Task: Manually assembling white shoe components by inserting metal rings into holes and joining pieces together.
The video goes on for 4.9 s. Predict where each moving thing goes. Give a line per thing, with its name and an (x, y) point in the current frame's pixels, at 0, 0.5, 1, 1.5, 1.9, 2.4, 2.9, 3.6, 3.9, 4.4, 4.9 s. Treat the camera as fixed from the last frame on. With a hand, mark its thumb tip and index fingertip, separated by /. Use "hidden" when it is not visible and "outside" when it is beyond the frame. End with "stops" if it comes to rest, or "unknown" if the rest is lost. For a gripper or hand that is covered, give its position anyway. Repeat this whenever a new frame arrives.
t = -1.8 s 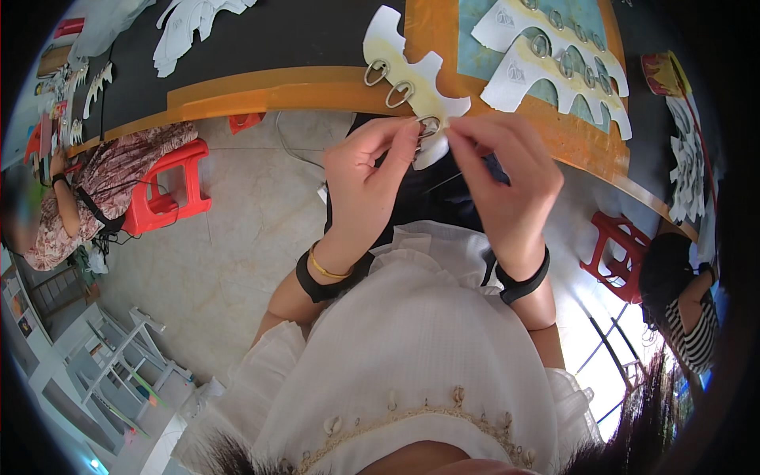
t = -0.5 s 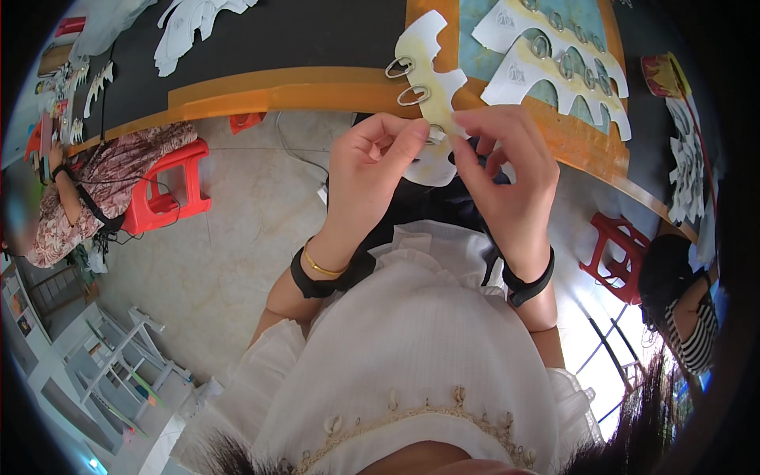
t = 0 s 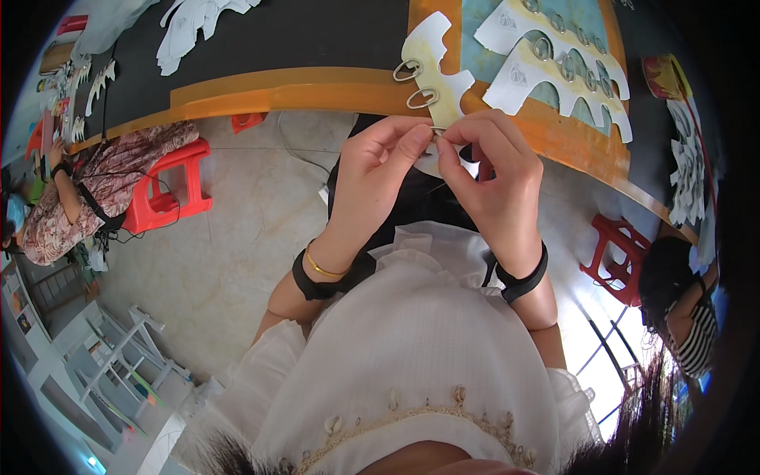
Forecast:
white shoe piece with metal rings: (442, 97) (451, 105) (446, 112) (449, 106) (449, 102) (446, 108) (457, 109) (468, 137) (474, 133) (495, 56) hidden
left hand: (423, 127)/(435, 124) (431, 140)/(434, 129) (437, 159)/(439, 140) (435, 136)/(442, 135) (435, 137)/(441, 138) (441, 145)/(440, 136) (440, 145)/(437, 135) (439, 157)/(434, 150) (450, 164)/(445, 154) (472, 78)/(479, 70) unknown
right hand: (448, 148)/(457, 138) (462, 145)/(471, 138) (456, 144)/(465, 140) (445, 155)/(472, 148) (457, 151)/(468, 146) (452, 149)/(465, 143) (466, 141)/(475, 139) (462, 159)/(497, 138) (469, 158)/(498, 131) (538, 99)/(559, 93) unknown

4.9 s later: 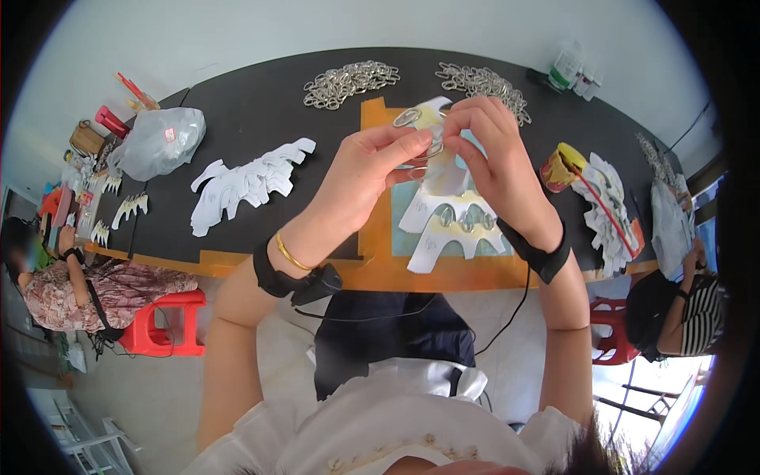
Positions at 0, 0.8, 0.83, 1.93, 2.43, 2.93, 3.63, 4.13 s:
white shoe piece with metal rings: (439, 138) (435, 60) (434, 60) (429, 55) (434, 62) (433, 67) (429, 58) (440, 57)
left hand: (419, 133)/(429, 141) (438, 69)/(441, 73) (439, 69)/(438, 75) (440, 68)/(437, 67) (445, 76)/(441, 75) (445, 79)/(440, 83) (443, 65)/(441, 66) (450, 69)/(444, 66)
right hand: (452, 142)/(454, 133) (453, 83)/(458, 77) (453, 85)/(458, 78) (455, 75)/(455, 85) (451, 81)/(453, 95) (455, 90)/(460, 105) (450, 86)/(456, 101) (456, 87)/(456, 87)

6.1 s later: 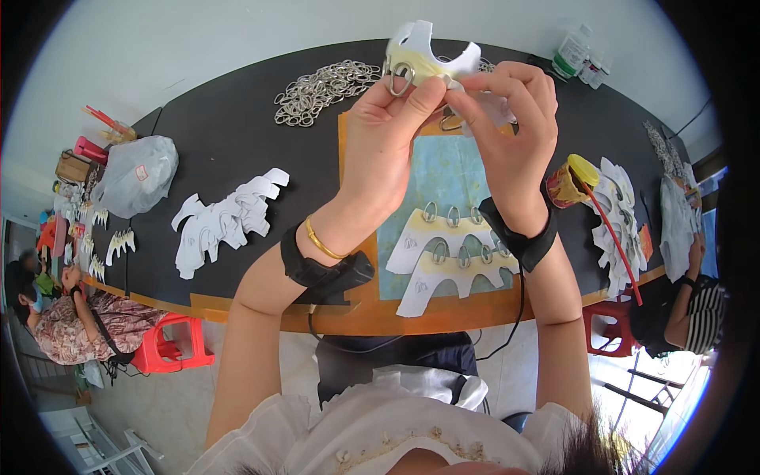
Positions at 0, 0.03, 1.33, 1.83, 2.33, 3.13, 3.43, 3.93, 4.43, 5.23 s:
white shoe piece with metal rings: (437, 69) (435, 68) (437, 79) (441, 82) (432, 86) (417, 72) (416, 70) (413, 65) (429, 64) (452, 76)
left hand: (427, 85)/(436, 80) (427, 85)/(436, 80) (451, 99)/(441, 97) (460, 106)/(447, 107) (444, 92)/(447, 97) (431, 84)/(432, 90) (436, 85)/(440, 80) (424, 82)/(430, 70) (438, 87)/(431, 75) (446, 90)/(444, 82)
right hand: (454, 99)/(471, 85) (453, 100)/(469, 85) (461, 87)/(466, 91) (463, 90)/(473, 90) (457, 91)/(477, 58) (446, 104)/(458, 98) (449, 102)/(454, 100) (456, 96)/(453, 93) (474, 81)/(466, 89) (460, 99)/(453, 108)

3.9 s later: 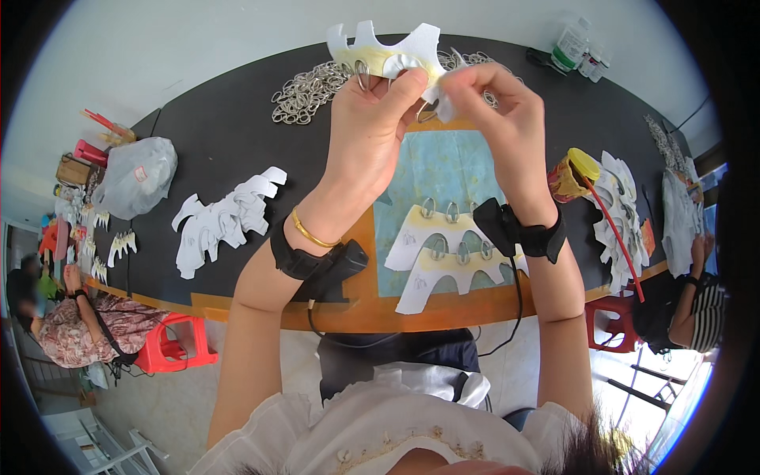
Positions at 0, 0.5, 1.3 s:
white shoe piece with metal rings: (408, 59) (425, 58) (449, 70)
left hand: (420, 76)/(426, 64) (434, 81)/(427, 68) (442, 83)/(440, 76)
right hand: (453, 90)/(450, 87) (471, 74)/(464, 83) (457, 93)/(450, 102)

